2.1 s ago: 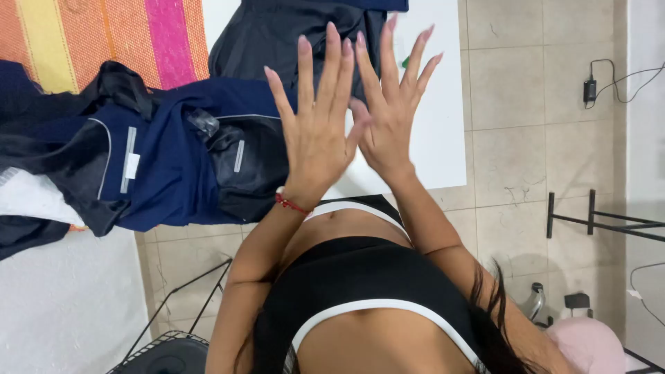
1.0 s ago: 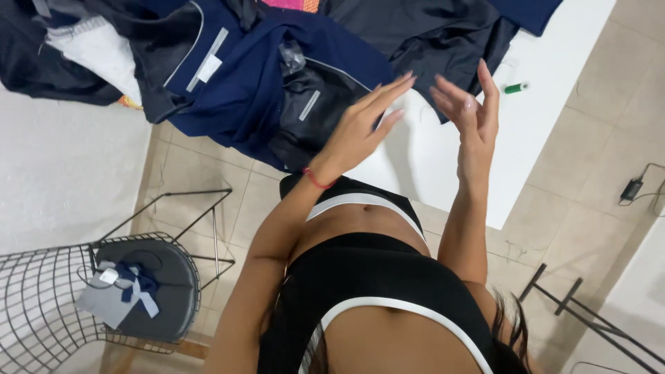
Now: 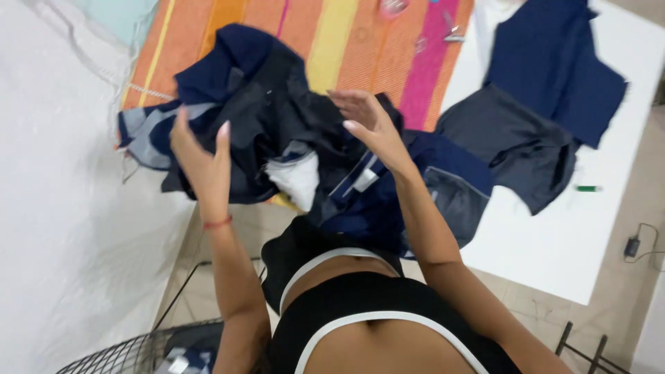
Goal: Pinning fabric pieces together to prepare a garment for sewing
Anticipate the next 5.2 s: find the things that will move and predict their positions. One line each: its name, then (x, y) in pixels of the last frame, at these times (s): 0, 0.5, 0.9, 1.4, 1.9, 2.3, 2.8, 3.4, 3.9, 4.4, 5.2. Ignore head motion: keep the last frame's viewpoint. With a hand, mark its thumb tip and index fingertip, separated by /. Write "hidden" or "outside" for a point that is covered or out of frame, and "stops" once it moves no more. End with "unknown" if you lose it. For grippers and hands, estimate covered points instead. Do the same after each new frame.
navy jacket with dark gray lining: (296, 140) (298, 119) (305, 117) (307, 114) (310, 129) (303, 140) (302, 128) (299, 129) (309, 132) (297, 129) (295, 137)
left hand: (224, 126)/(183, 109) (257, 114)/(250, 103) (279, 121)/(267, 94) (278, 147)/(295, 147) (249, 136)/(262, 140) (219, 162)/(235, 167) (193, 108)/(205, 110) (199, 96)/(204, 96) (205, 139)/(212, 143) (214, 184)/(206, 203) (218, 184)/(225, 196)
right hand: (341, 124)/(343, 91) (340, 154)/(329, 139) (323, 123)/(319, 119) (351, 120)/(341, 119) (398, 161)/(396, 123) (431, 176)/(425, 153) (436, 141)/(453, 164) (394, 196)/(405, 149) (455, 157)/(441, 169) (359, 44)/(369, 54) (304, 64)/(301, 63)

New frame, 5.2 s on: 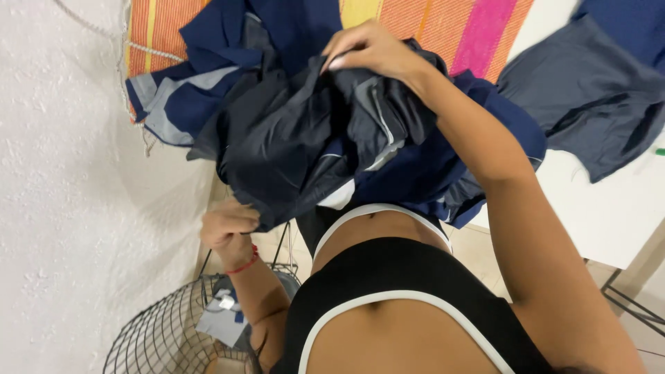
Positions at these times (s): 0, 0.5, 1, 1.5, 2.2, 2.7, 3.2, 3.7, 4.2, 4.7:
navy jacket with dark gray lining: (317, 130) (403, 116) (439, 68) (396, 114) (431, 89) (428, 80) (414, 83) (413, 98) (403, 92) (391, 78)
left hand: (248, 219)/(255, 227) (229, 121)/(235, 158) outside (393, 99)/(400, 95) (417, 114)/(430, 115) (436, 147)/(442, 146) (417, 153)/(432, 127) (417, 148)/(419, 141) (405, 139)/(409, 136) (399, 126)/(404, 123)
right hand: (330, 69)/(327, 67) (558, 42)/(554, 37) unknown

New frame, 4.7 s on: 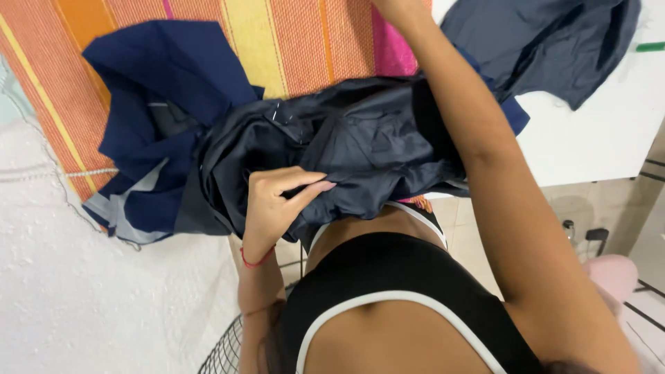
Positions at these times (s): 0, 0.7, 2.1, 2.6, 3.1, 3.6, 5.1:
navy jacket with dark gray lining: (301, 140) (307, 151) (318, 164) (319, 162) (322, 162) (327, 162) (320, 171)
left hand: (329, 182)/(332, 179) (349, 200)/(349, 195) (357, 210)/(369, 208) (355, 211)/(365, 207) (344, 204)/(347, 190) (343, 212)/(343, 199) (316, 239)/(325, 246)
right hand: (349, 69)/(357, 71) (376, 185)/(368, 180) (370, 226)/(379, 190) (356, 210)/(381, 184) (343, 216)/(368, 191) (368, 216)/(388, 186) (364, 213)/(364, 212)

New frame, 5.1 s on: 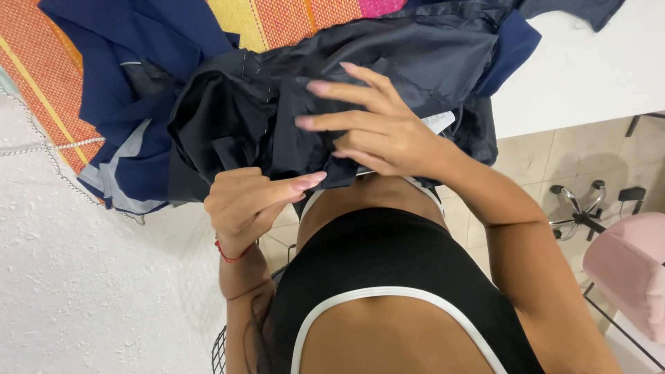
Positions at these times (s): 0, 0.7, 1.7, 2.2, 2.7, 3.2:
navy jacket with dark gray lining: (286, 104) (282, 105) (290, 111) (290, 115) (289, 119) (272, 91)
left hand: (289, 180)/(300, 188) (306, 180)/(306, 188) (312, 182)/(310, 179) (311, 191)/(319, 181) (335, 249)/(341, 229) (333, 150)/(315, 128)
right hand: (338, 147)/(342, 151) (325, 144)/(330, 148) (358, 170)/(351, 167) (347, 160)/(329, 142) (431, 224)/(451, 237) (358, 124)/(349, 119)

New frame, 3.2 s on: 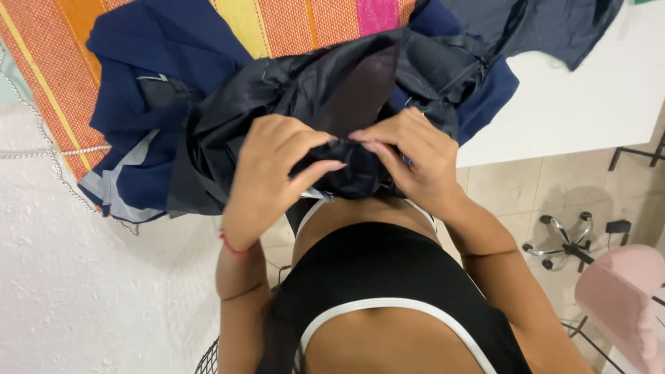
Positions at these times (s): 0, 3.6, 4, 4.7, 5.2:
navy jacket with dark gray lining: (291, 104) (284, 104) (304, 115) (310, 142) (314, 139)
small sewing pin: hidden hidden (365, 215) (357, 218) (346, 212)
left hand: (342, 161)/(327, 140) (329, 176)/(332, 167) (341, 191)/(350, 183) (355, 211)/(372, 207) (350, 202)/(356, 195)

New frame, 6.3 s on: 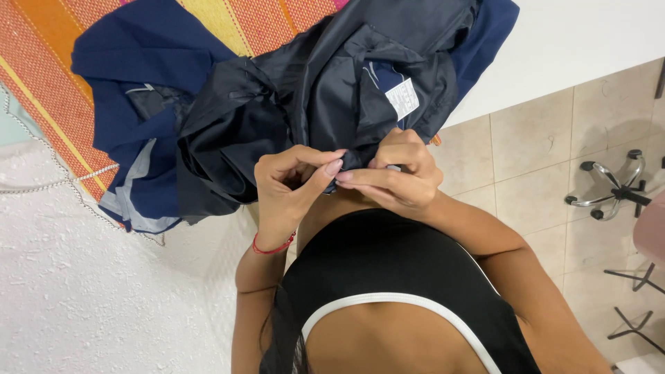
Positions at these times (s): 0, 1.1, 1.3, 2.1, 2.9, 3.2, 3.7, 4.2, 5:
navy jacket with dark gray lining: (286, 109) (288, 115) (285, 110) (283, 109) (302, 100) (298, 103) (300, 105) (298, 103) (292, 106)
left hand: (341, 165)/(343, 153) (317, 190)/(341, 178) (321, 202)/(344, 192) (294, 199)/(316, 196) (303, 155)/(316, 154) (228, 186)/(239, 178) (205, 171)/(219, 170) (202, 182)/(208, 159) (203, 171)/(213, 159)
right hand: (344, 179)/(347, 173) (383, 180)/(379, 179) (379, 177)/(377, 172) (371, 164)/(348, 163) (386, 110)/(365, 107) (410, 146)/(421, 135) (453, 132)/(452, 118) (455, 125)/(435, 141) (382, 81)/(386, 79)

